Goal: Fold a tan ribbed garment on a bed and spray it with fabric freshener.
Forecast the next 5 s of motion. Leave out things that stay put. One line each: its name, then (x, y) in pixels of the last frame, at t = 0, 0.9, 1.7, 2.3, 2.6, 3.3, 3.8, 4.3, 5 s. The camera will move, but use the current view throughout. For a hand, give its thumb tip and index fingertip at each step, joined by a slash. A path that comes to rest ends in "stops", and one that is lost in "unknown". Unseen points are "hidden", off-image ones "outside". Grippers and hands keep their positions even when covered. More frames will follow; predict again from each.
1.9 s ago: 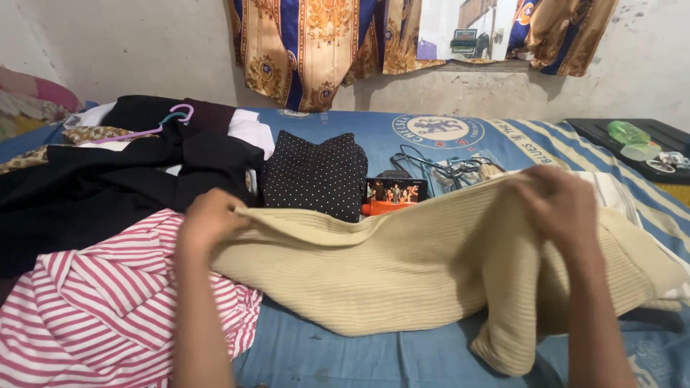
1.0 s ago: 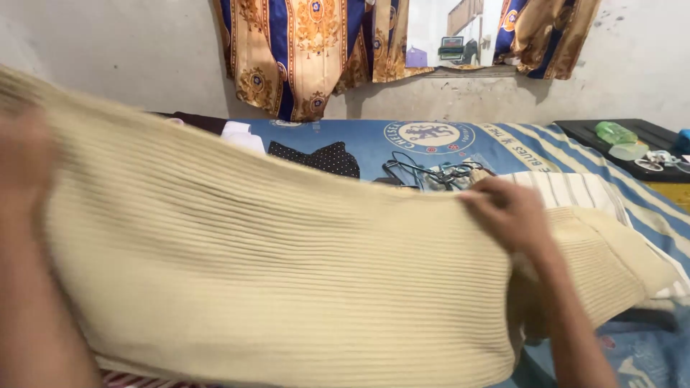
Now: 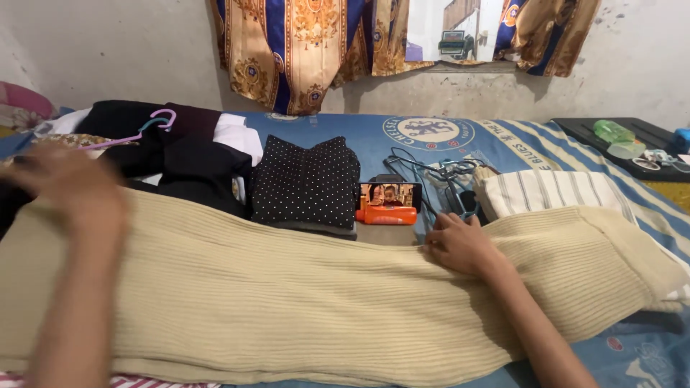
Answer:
orange spray bottle: (388, 216) (388, 216) (388, 216) (388, 216) (388, 216) (388, 216) (388, 216) (388, 216) (459, 195)
left hand: (134, 184)/(132, 178) (393, 274)/(407, 261) (404, 298)/(411, 262) (430, 322)/(445, 281) outside/(497, 345) outside/(527, 382) outside/(507, 337) (468, 372)/(478, 357) outside/(467, 376)
right hand: (424, 249)/(432, 242) (413, 306)/(410, 297) (453, 371)/(457, 360) (558, 202)/(588, 192) (583, 214)/(610, 237) (586, 209)/(612, 212) (504, 190)/(518, 163) (388, 240)/(385, 203) (438, 188)/(444, 182)

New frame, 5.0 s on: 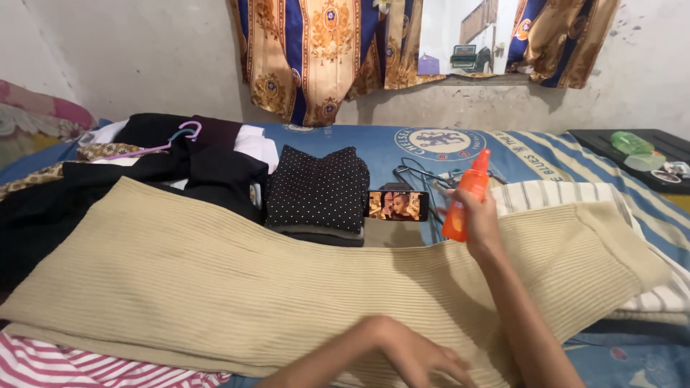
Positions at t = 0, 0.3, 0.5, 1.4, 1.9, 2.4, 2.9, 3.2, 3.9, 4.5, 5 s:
orange spray bottle: (467, 198) (408, 231) (384, 246) (373, 253) (369, 248) (370, 253) (366, 269) (426, 231) (428, 270) (360, 237) (301, 233)
left hand: outside/(475, 379) (343, 270)/(344, 248) (255, 216)/(256, 209) (219, 208)/(219, 203) (219, 211)/(220, 205) (219, 210)/(220, 204) (218, 210)/(219, 205) (219, 212)/(219, 204) (214, 211)/(215, 203) (158, 197)/(157, 186) (128, 197)/(105, 186)
right hand: (448, 193)/(454, 187) (407, 207)/(399, 192) (375, 233)/(370, 204) (372, 270)/(356, 236) (366, 264)/(356, 228) (366, 269)/(352, 236) (368, 285)/(345, 259) (419, 247)/(404, 213) (431, 288)/(405, 255) (360, 253)/(347, 217) (299, 244)/(291, 213)

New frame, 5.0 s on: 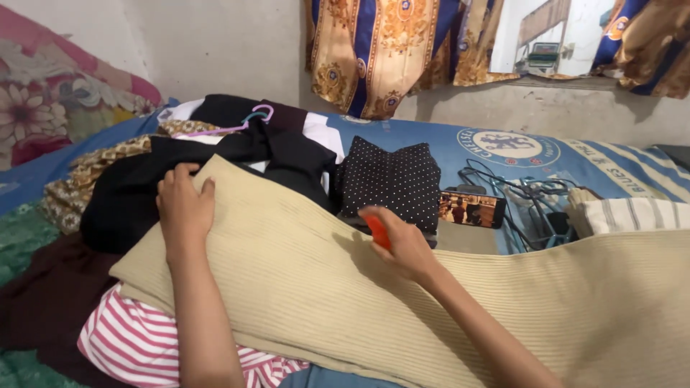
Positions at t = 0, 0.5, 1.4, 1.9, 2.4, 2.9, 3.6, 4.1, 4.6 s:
orange spray bottle: (378, 231) (351, 267) (377, 214) (331, 194) (345, 205) (355, 196) (581, 222) (571, 222) (524, 244)
left hand: (214, 181)/(194, 168) (177, 222)/(151, 191) (160, 239)/(182, 222) (164, 233)/(172, 212) (161, 228)/(169, 216) (246, 199)/(227, 177) (442, 308)/(399, 258) (391, 302)/(383, 264) (311, 228)/(309, 189)
right hand: (370, 241)/(366, 210) (348, 278)/(330, 250) (367, 226)/(361, 187) (321, 207)/(314, 165) (335, 217)/(332, 174) (348, 207)/(346, 162) (555, 198)/(569, 166) (548, 199)/(557, 171) (500, 220)/(503, 200)

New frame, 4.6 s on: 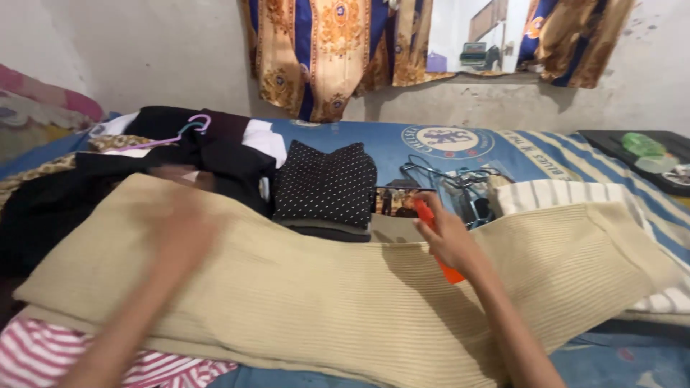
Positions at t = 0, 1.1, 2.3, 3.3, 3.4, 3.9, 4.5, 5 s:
orange spray bottle: (437, 239) (467, 218) (395, 261) (392, 286) (388, 292) (371, 258) (395, 297) (403, 287)
left hand: (241, 242)/(238, 203) (185, 169)/(173, 154) (421, 247)/(422, 245) (456, 319)/(415, 308) (449, 328)/(411, 313) (420, 267)/(390, 278) (460, 318)/(414, 317) (462, 316)/(417, 311)
right hand: (414, 219)/(418, 199) (452, 192)/(464, 165) (556, 167)/(575, 141) outside outside outside (669, 181)/(663, 189) (624, 178)/(619, 181)

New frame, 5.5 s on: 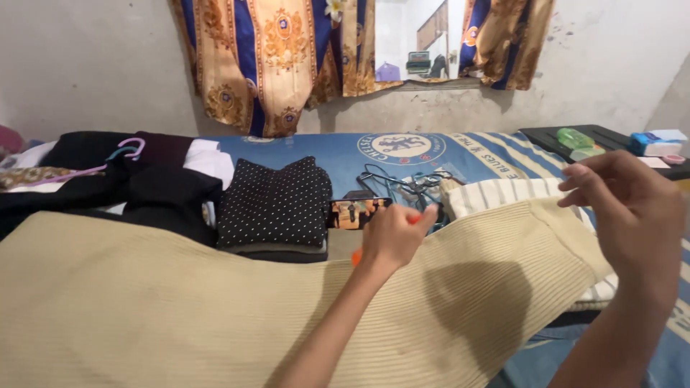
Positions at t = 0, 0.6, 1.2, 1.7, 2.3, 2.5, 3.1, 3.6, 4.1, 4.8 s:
tan ribbed garment: (307, 323) (307, 323) (307, 323) (307, 323) (307, 323) (306, 322) (311, 325) (299, 323) (212, 315) (216, 309)
orange spray bottle: (384, 239) (445, 268) (462, 271) (388, 210) (358, 247) stops
left hand: (436, 213)/(414, 247) (513, 247)/(486, 272) (499, 216)/(486, 251) (349, 181)/(351, 174) (421, 195)/(421, 193) (496, 260)/(487, 226) (505, 294)/(505, 248) (490, 225)/(484, 210) (324, 261)/(324, 276) (222, 211)/(203, 206)
right hand: (577, 168)/(572, 173) (589, 168)/(582, 173) (535, 197)/(522, 199) (403, 230)/(406, 209) (487, 206)/(502, 187) (538, 210)/(558, 204) (573, 240)/(600, 272) (536, 194)/(536, 193) (327, 307)/(330, 277) (375, 240)/(373, 225)

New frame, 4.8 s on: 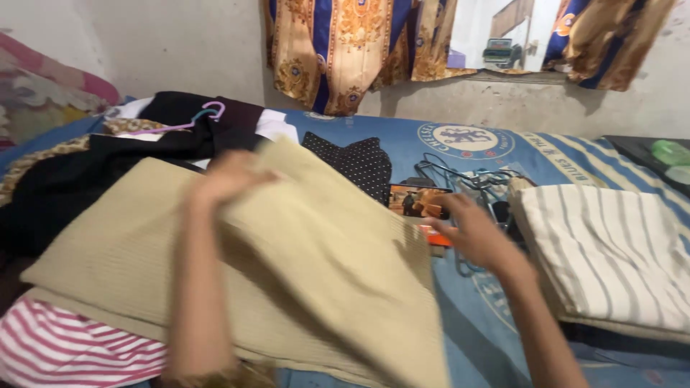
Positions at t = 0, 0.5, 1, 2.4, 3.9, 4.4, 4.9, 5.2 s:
tan ribbed garment: (270, 275) (228, 266) (227, 265) (246, 268) (365, 309) stops
left hand: (282, 183)/(263, 177) (161, 178)/(150, 183) (141, 179)/(107, 141) (161, 189)/(155, 175) (320, 243)/(304, 224) (339, 327)/(356, 277) (322, 278)/(312, 238) (284, 232)/(268, 222)
right hand: (431, 228)/(429, 213) (354, 267)/(363, 233) (358, 253)/(365, 236) (411, 212)/(402, 217) (389, 300)/(379, 280) (398, 312)/(391, 263) (424, 267)/(458, 229) (466, 245)/(477, 246)

